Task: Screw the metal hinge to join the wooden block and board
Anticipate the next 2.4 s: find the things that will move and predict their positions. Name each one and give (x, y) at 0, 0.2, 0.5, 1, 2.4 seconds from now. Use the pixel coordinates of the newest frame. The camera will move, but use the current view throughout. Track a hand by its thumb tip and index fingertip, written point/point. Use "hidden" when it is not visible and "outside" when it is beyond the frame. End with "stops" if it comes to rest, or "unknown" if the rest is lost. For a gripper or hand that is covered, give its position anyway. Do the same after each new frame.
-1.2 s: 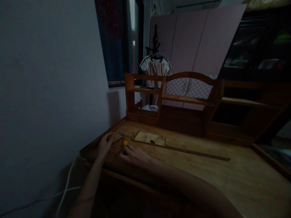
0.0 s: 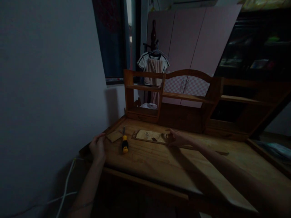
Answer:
long wooden board: (175, 140) (171, 136) (147, 127) (116, 131) (117, 128)
right hand: (170, 147)/(166, 131) (168, 143)/(166, 127) (145, 133)/(145, 120) (112, 138)/(109, 125) (199, 140)/(201, 149)

